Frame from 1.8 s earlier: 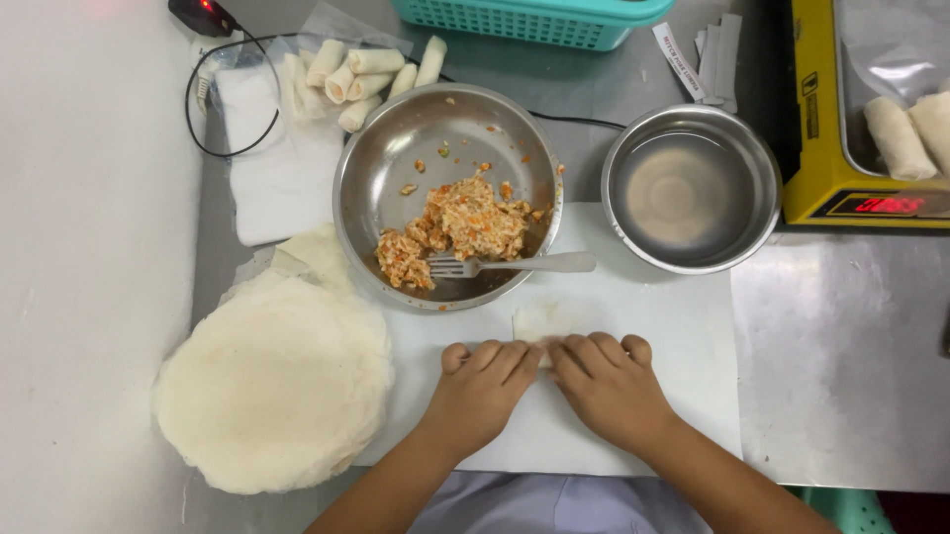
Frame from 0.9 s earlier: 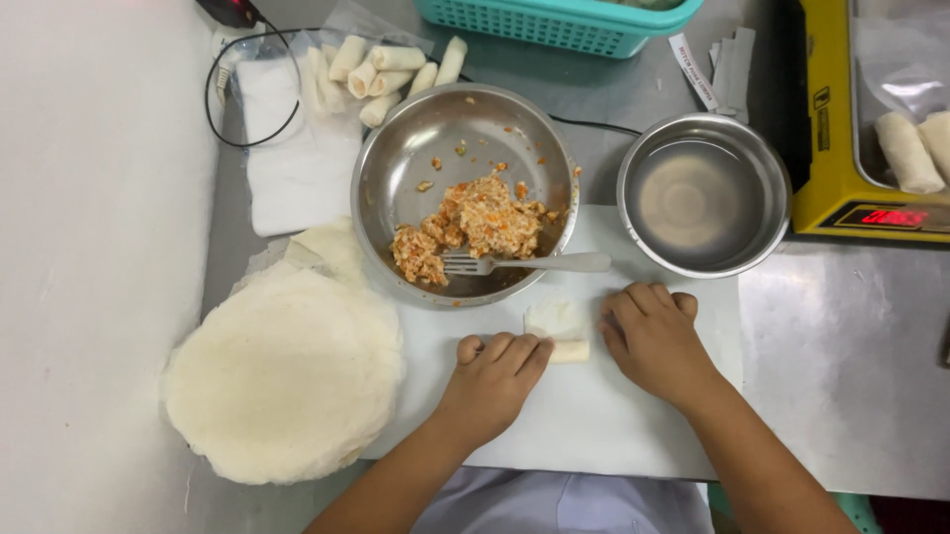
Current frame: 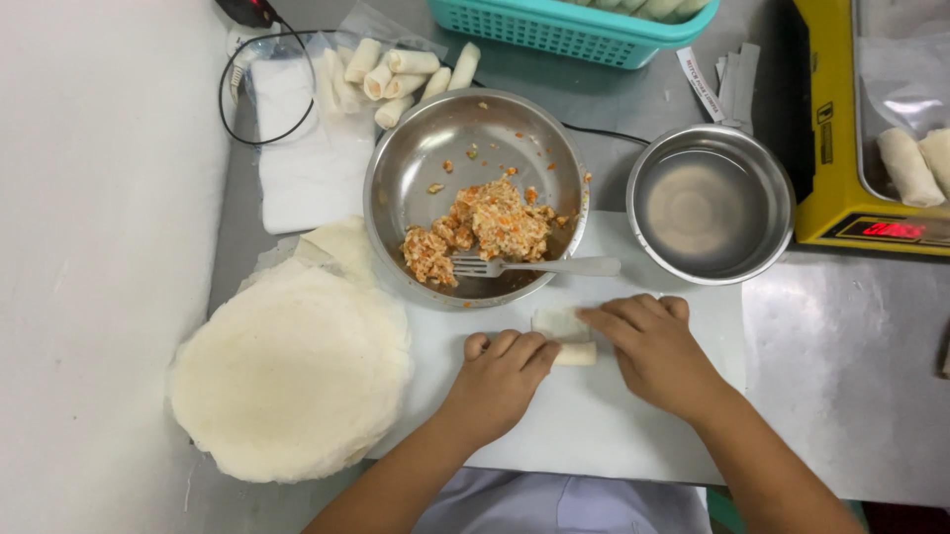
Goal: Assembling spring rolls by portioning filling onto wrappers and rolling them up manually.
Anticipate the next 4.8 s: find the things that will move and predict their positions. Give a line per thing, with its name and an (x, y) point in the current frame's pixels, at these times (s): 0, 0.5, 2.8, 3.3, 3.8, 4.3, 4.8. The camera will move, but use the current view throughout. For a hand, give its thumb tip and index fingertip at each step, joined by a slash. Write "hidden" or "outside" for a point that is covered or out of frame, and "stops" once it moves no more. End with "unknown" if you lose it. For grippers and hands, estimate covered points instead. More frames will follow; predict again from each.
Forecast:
rolled spring roll: (566, 353) (563, 331) outside outside outside hidden hidden
thin spring roll wrapper: (287, 374) (287, 374) (278, 370) (284, 396) outside (600, 492) (569, 400)
left hand: (527, 364)/(553, 349) (541, 328)/(543, 327) (321, 394)/(327, 372) (200, 429)/(215, 426) (511, 486)/(534, 502) (536, 457)/(536, 455) (518, 357)/(518, 348)
right hand: (632, 342)/(580, 316) (580, 338)/(570, 335) unknown

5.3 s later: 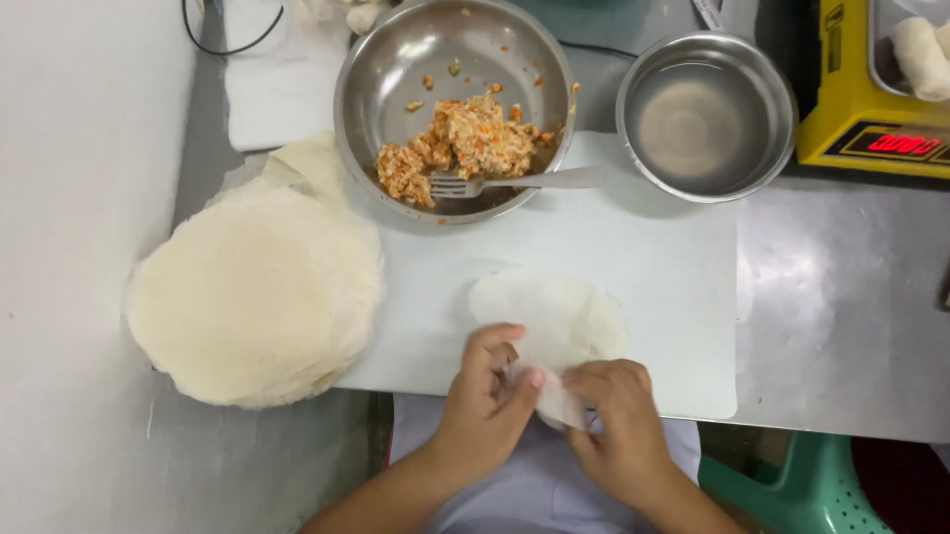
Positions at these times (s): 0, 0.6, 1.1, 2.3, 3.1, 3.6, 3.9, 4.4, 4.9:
thin spring roll wrapper: (546, 338) (579, 390) (526, 327) (534, 330) stops
metal fork: (514, 182) (514, 182) (514, 182) (514, 182) (510, 190) (515, 143) (516, 141) (537, 152) (553, 160)
left hand: (537, 374)/(523, 335) (501, 395)/(528, 378) (522, 392)/(525, 391) (542, 393)/(556, 379) (534, 391)/(550, 378) (529, 388)/(549, 374) (530, 388)/(549, 376) (538, 418)/(558, 377) (541, 415)/(557, 383)
right hand: (576, 413)/(565, 385) (677, 381)/(628, 374) (623, 367)/(594, 339) (541, 289)/(526, 241) (568, 201)/(530, 172) (599, 158)/(580, 183) (587, 163)/(576, 180) (538, 196)/(537, 203) (589, 152)/(549, 157)

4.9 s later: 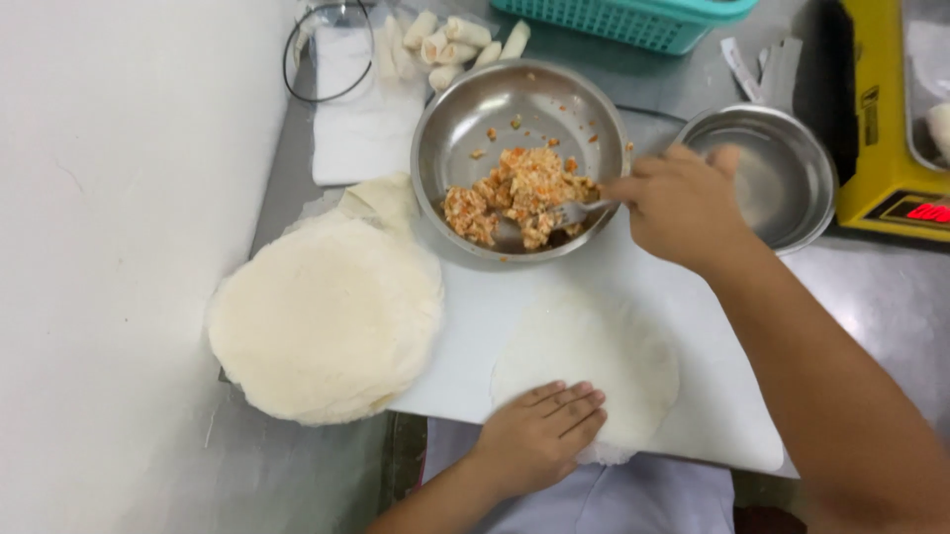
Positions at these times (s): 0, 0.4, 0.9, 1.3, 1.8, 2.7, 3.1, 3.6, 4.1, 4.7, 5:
metal fork: (609, 203) (636, 254) (654, 391) (674, 399) (666, 403) (653, 382) (671, 346) stops
portion of orange and white filling: (540, 227) (559, 260) (583, 404) (577, 407) (580, 405) (590, 406) stops
left hand: (585, 447)/(602, 415) (574, 449)/(601, 415) (576, 424)/(581, 441) (575, 423)/(576, 442) (577, 424)/(578, 441) (575, 421)/(579, 439) (575, 424)/(574, 443) (568, 426)/(570, 442) (572, 424)/(573, 439) (582, 428)/(574, 439) (574, 424)/(573, 438)
right hand: (643, 198)/(602, 200) (666, 250)/(640, 264) (644, 388)/(665, 407) (673, 400)/(697, 403) (672, 410)/(686, 410) (654, 380)/(681, 397) (674, 336)/(686, 364) (678, 334)/(682, 362) stops

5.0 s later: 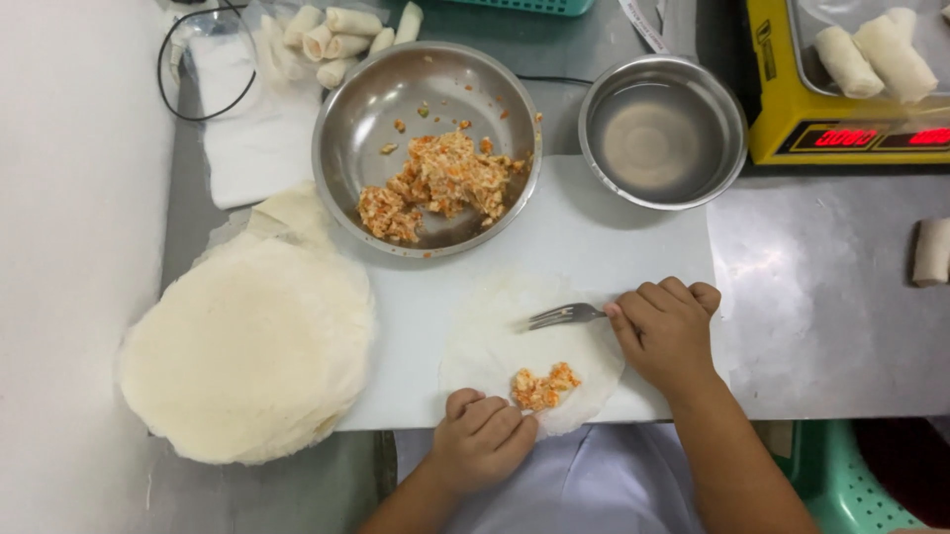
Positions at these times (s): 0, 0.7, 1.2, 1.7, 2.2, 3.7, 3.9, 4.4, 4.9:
metal fork: (612, 310) (597, 359) (630, 369) (600, 282) (488, 212) (583, 291) (620, 359) (637, 363) (661, 367)
right hand: (615, 299)/(627, 322) (586, 359)/(619, 371) (614, 372)/(651, 379) (641, 303)/(627, 298) (529, 214)/(497, 214) (577, 290)/(613, 302) (596, 363)/(630, 373) (616, 368)/(651, 375) (641, 369)/(671, 381)

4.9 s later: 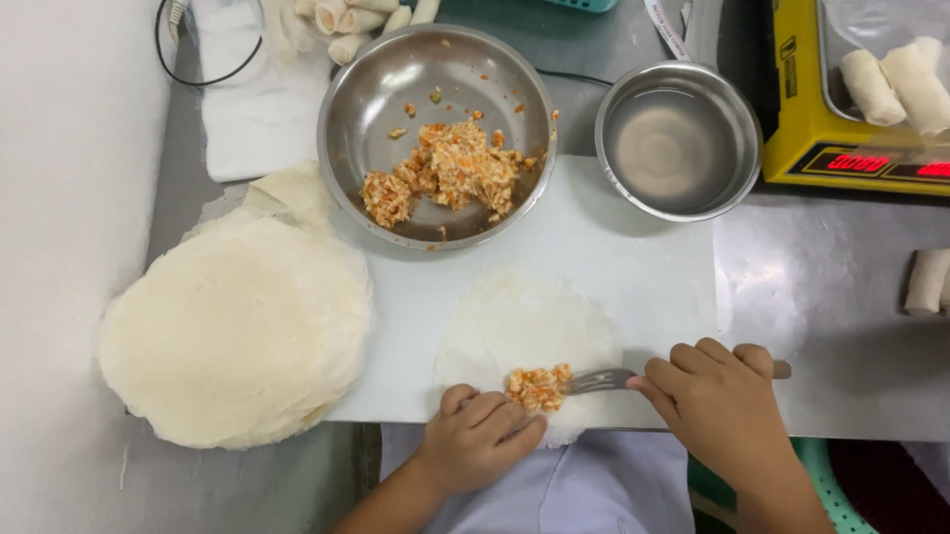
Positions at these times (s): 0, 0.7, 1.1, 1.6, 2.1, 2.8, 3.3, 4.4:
thin spring roll wrapper: (527, 353) (527, 353) (527, 353) (527, 353) (527, 353) (517, 343) (524, 318) (523, 341)
metal fork: (656, 378) (639, 348) (634, 340) (611, 354) (576, 244) (489, 215) stops
left hand: (534, 409)/(535, 426) (526, 415)/(543, 433) (530, 415)/(544, 432) (534, 414)/(538, 429) (533, 412)/(534, 430) (507, 402)/(515, 393) (518, 331)/(520, 317) (506, 388)/(520, 367)
right hand: (636, 379)/(664, 393) (618, 345)/(645, 363) (613, 336)/(636, 350) (586, 351)/(615, 369) (581, 259)/(570, 249) (584, 342)/(550, 329) (534, 343)/(527, 317) (546, 378)/(537, 389)

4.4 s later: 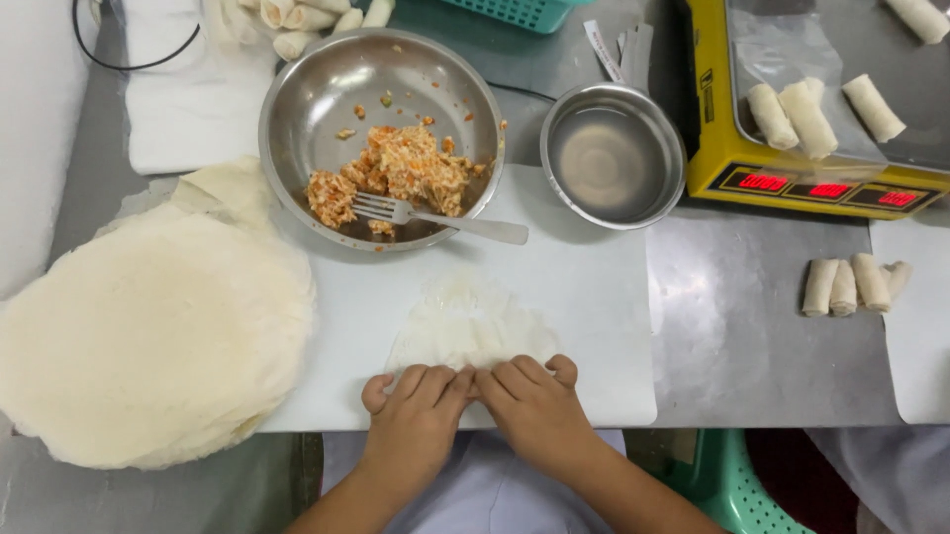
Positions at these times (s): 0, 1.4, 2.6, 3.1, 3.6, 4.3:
thin spring roll wrapper: (471, 344) (472, 335) (486, 331) (471, 330) stops
left hand: (453, 393)/(467, 370) (442, 396)/(446, 353) (467, 381)/(477, 356) (455, 383)/(476, 368) (454, 383)/(462, 380) (453, 377)/(459, 374)
right hand: (492, 380)/(484, 391) (519, 386)/(505, 344) (550, 390)/(516, 362) (517, 373)/(497, 367) (497, 381)/(471, 365) (486, 315)/(469, 269)

